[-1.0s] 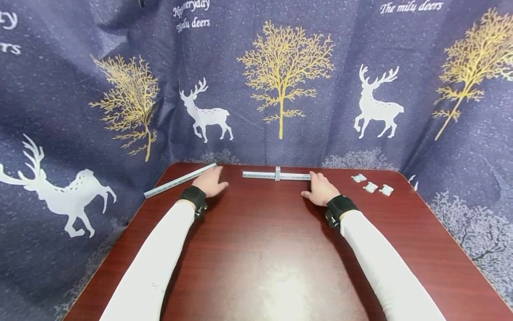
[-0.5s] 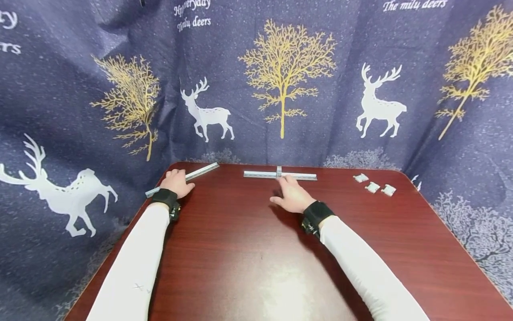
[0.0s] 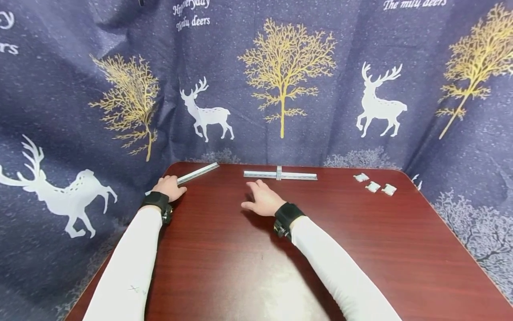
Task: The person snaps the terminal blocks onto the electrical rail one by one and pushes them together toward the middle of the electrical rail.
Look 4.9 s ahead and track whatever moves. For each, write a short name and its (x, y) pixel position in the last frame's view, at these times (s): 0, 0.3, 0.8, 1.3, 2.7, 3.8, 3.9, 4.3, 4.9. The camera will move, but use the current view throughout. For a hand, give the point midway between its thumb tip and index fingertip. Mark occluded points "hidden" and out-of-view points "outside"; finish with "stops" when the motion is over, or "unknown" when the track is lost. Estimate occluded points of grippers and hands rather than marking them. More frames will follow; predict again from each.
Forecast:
slotted metal DIN rail: (184, 179) (184, 180) (185, 183) (188, 187) (222, 203) (263, 214) (267, 217) (274, 224) (276, 230)
left hand: (178, 183) (177, 185) (176, 189) (176, 198) (204, 207) (232, 218) (235, 220) (242, 227) (242, 232)
right hand: (243, 194) (235, 194) (219, 200) (220, 200) (242, 200) (294, 219) (298, 222) (307, 230) (308, 237)

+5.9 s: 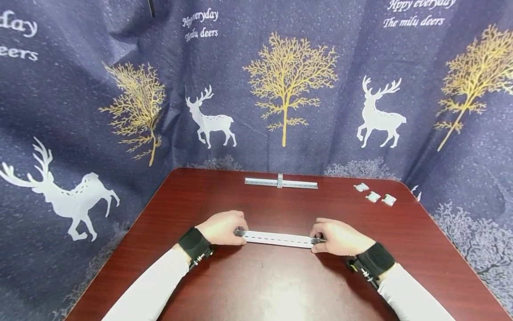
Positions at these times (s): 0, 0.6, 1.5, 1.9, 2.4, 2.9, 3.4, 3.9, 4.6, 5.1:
small gray terminal block: (390, 200) (390, 200) (390, 200) (390, 200) (390, 200) (387, 199) (386, 202) (375, 199) (321, 200) (299, 215)
right hand: (312, 247) (322, 235) (375, 209) (391, 204) (391, 200) (390, 201) (391, 205) (376, 202) (320, 204) (297, 217)

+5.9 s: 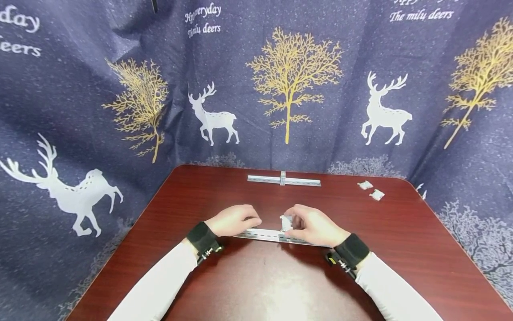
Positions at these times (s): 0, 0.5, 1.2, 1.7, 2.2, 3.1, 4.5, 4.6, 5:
small gray terminal block: (286, 223) (279, 229) (276, 232) (274, 230) (275, 231) (282, 228) (278, 231) stops
left hand: (259, 225) (268, 227) (269, 231) (267, 228) (268, 228) (260, 236) stops
right hand: (284, 228) (275, 233) (274, 237) (275, 228) (277, 236) (282, 231) (278, 228) stops

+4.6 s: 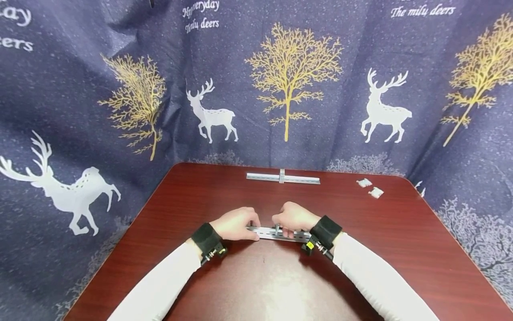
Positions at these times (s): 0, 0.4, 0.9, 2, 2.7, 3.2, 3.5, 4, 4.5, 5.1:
right hand: (276, 226) (275, 226) (273, 227) (275, 233) (274, 235) (274, 236) (274, 236) (273, 236) (274, 235) (297, 212)

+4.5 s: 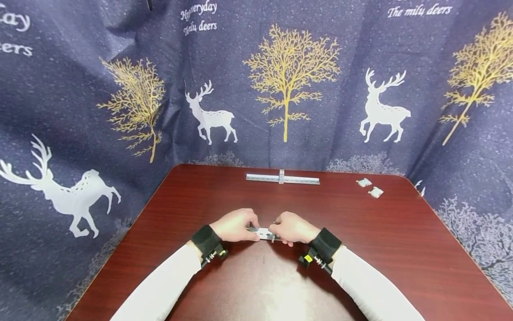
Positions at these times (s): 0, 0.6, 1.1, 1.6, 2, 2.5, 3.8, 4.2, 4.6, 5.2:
small gray terminal block: (376, 193) (376, 193) (376, 193) (376, 193) (376, 193) (374, 189) (374, 192) (374, 194) (369, 195) (339, 198)
right hand: (273, 235) (296, 212) (332, 203) (355, 202) (368, 195) (371, 190) (377, 193) (376, 196) (370, 195) (338, 198)

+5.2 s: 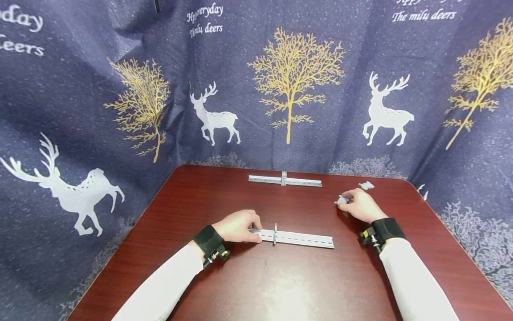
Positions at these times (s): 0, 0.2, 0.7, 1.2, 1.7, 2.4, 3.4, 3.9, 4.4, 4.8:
small gray terminal block: (342, 201) (331, 203) (308, 206) (294, 214) (286, 221) (278, 227) (277, 222) (279, 222) (281, 223) (285, 222)
left hand: (259, 238) (259, 238) (259, 238) (260, 236) (262, 228) (270, 222) (271, 220) (273, 220) (273, 221) (270, 223)
right hand: (341, 201) (330, 203) (307, 208) (294, 216) (286, 225) (280, 230) (278, 221) (281, 226) (285, 227) (288, 225)

